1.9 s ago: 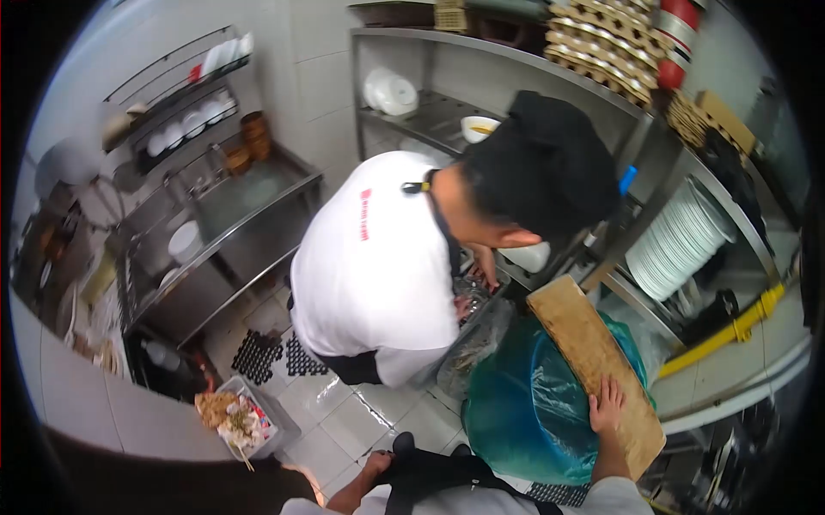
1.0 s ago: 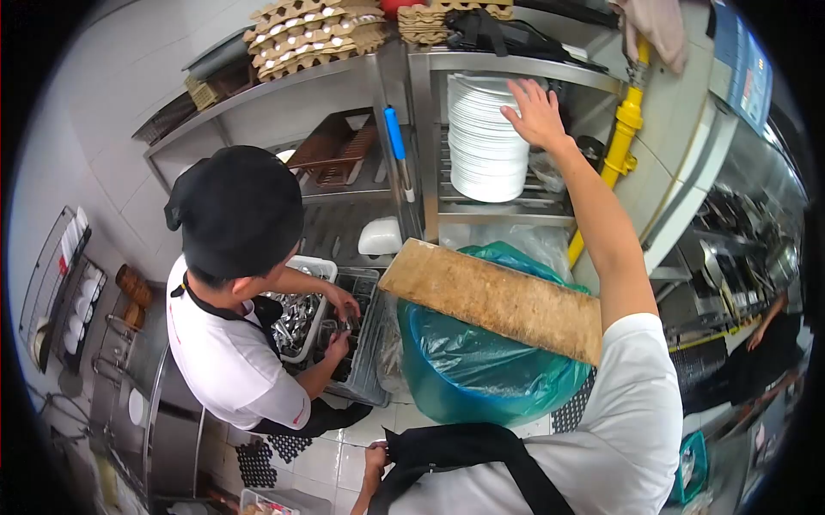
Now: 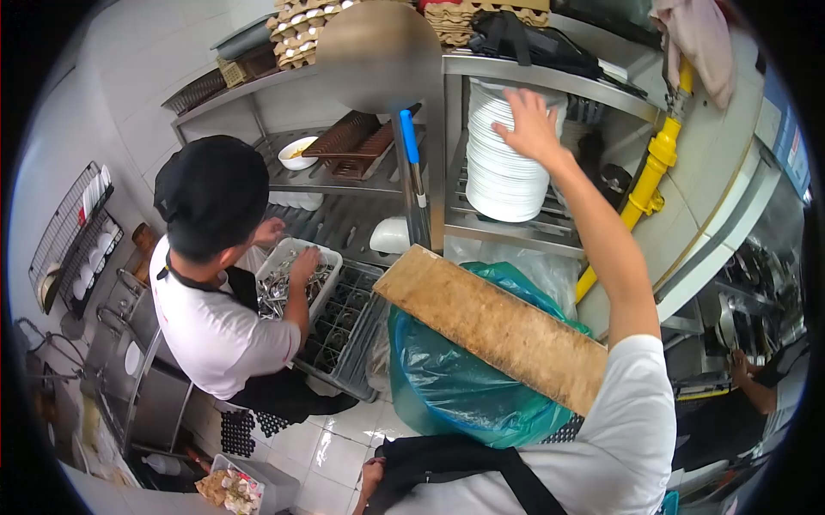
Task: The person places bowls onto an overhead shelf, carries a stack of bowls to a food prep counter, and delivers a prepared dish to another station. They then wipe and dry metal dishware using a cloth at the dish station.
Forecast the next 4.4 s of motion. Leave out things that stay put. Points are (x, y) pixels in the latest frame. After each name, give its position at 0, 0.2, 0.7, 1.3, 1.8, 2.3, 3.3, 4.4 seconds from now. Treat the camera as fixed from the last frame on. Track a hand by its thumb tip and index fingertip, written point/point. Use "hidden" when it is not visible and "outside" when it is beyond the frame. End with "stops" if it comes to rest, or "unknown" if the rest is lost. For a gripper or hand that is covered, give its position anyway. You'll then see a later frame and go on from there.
left hand: (379, 462)/(385, 459) (380, 466)/(384, 466) (372, 473)/(374, 474) (370, 471)/(371, 474) (378, 469)/(378, 471) (378, 467)/(378, 468) (317, 339)/(316, 342) (367, 430)/(364, 432)
right hand: (494, 128)/(505, 96) (458, 266)/(444, 232) (475, 299)/(486, 313) (471, 303)/(482, 315) (470, 301)/(480, 312) (471, 300)/(481, 312) (478, 304)/(479, 311) (471, 300)/(480, 312)

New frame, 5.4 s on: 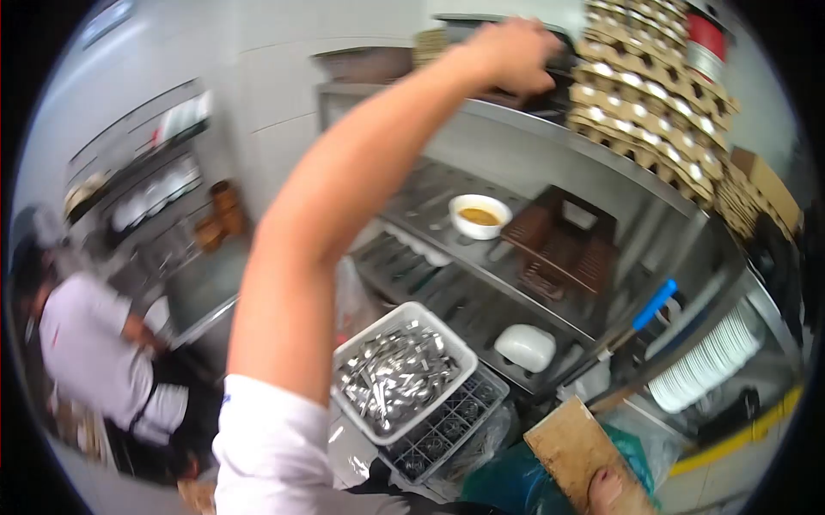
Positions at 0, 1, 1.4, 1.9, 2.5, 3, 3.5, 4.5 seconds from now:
gray four-compartment cutlery tray: (496, 36) outside outside (417, 307) outside outside (589, 502) (623, 476)
left hand: (544, 81)/(549, 49) (499, 2)/outside unknown
right hand: (605, 469)/(605, 476) (608, 469)/(606, 474) (606, 472)/(604, 477) outside/(580, 498) outside outside (644, 494)/(651, 479) unknown

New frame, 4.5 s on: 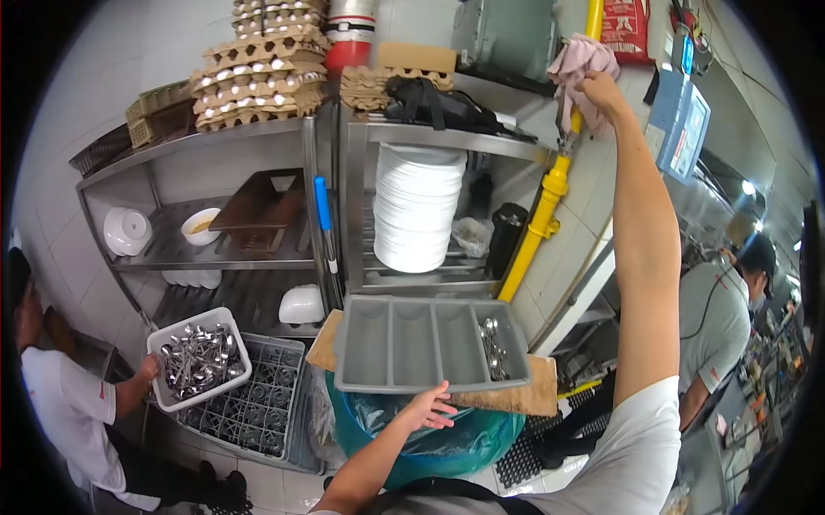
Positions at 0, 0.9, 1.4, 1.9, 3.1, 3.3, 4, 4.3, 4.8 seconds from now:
pink towel: (583, 72) (732, 221) hidden outside hidden outside outside outside outside
left hand: (446, 382)/(448, 399) (450, 383)/(453, 398) (474, 441)/(489, 458) outside/(413, 507) unknown

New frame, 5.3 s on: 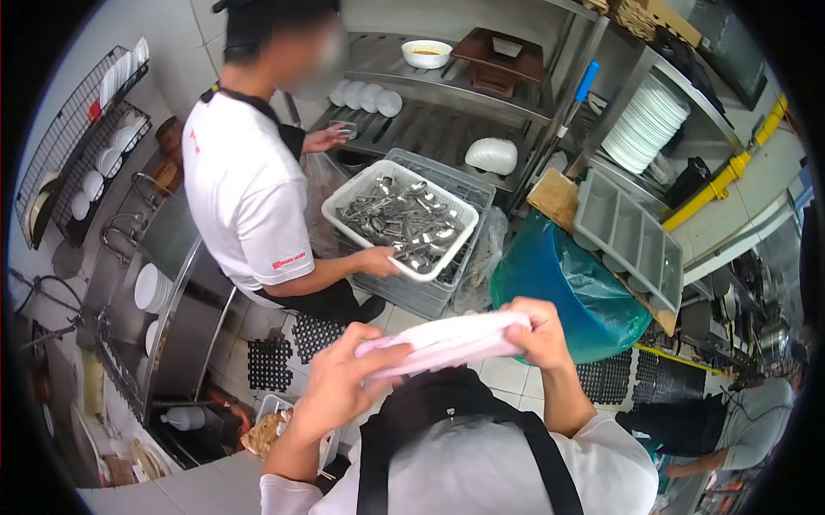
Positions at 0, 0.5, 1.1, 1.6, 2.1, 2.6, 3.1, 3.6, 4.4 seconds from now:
pink towel: (441, 342) (412, 337) (456, 326) (482, 306) (287, 442) (233, 428) (282, 184) (251, 187) (177, 266)
left hand: (394, 382)/(400, 352) (307, 355)/(301, 338) (288, 324)/(308, 335) (425, 351)/(422, 335) (352, 390)/(348, 366) (338, 341)/(336, 316) (358, 177)/(358, 168) (308, 196)/(319, 180) (224, 269)/(239, 248)
right hand: (497, 344)/(500, 333) (549, 300)/(541, 301) (633, 303)/(615, 293) (598, 317)/(585, 267) (474, 332)/(466, 314) (465, 256)/(474, 254) (461, 256)/(468, 251) (465, 262)/(467, 256) (467, 248)/(469, 246)

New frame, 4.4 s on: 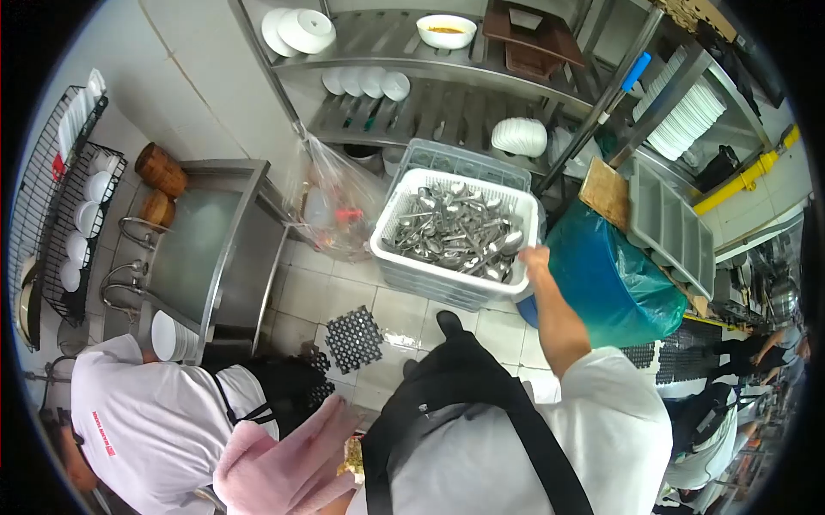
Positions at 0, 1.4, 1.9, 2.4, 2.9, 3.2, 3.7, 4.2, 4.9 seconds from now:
pink towel: (286, 463) (315, 454) (242, 487) (158, 472) (347, 229) (393, 183) (355, 231) (339, 255) (344, 247)
white plastic basket of cutlery: (455, 230) (459, 214) (469, 225) stops
left hand: (355, 441)/(364, 408) (404, 401)/(412, 355) (264, 476)/(266, 459) (189, 472)/(173, 445) (373, 280)/(409, 241) (409, 234)/(450, 200) (363, 288)/(414, 244) (431, 292)/(446, 264) (408, 228)/(393, 219)
right hand: (523, 253)/(523, 250) (516, 253)/(528, 236) (531, 262)/(538, 244) (529, 264)/(539, 243) (529, 264)/(541, 245) (526, 236)/(528, 220) (506, 185)/(507, 185) (435, 194)/(430, 191) (461, 158)/(462, 156)

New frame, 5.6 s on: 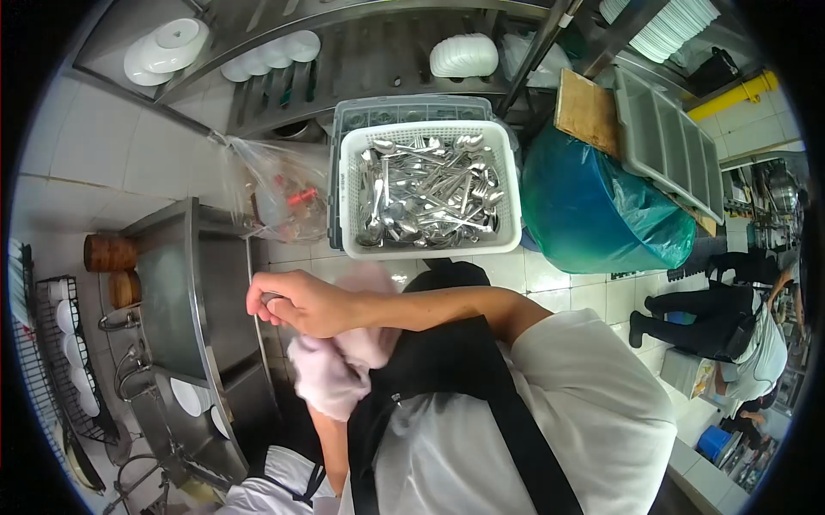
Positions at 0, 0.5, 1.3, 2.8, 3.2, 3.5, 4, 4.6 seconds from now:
pink towel: (340, 354) (330, 374) (347, 349) (372, 345) (360, 336) (355, 347) (354, 349) (341, 355)
bunch of metal spoons: (276, 306) (277, 347) (290, 312) (332, 282) (296, 323) (293, 321) (290, 332) (279, 340)
bunch of metal spoons: hidden hidden hidden hidden hidden (418, 238) (460, 162) (474, 138)
left hand: (302, 321)/(316, 314) (283, 354)/(309, 334) (301, 308)/(351, 286) (349, 330)/(372, 294) (309, 340)/(343, 310) (315, 334)/(358, 303) (307, 333)/(371, 289) (302, 343)/(349, 313)
right hand: (276, 314)/(255, 305) (396, 178)/(390, 166) (376, 91)/(379, 93) (336, 276)/(320, 249) (446, 255)/(445, 243) (430, 248)/(430, 235) (467, 170)/(466, 166) (477, 126)/(472, 123)

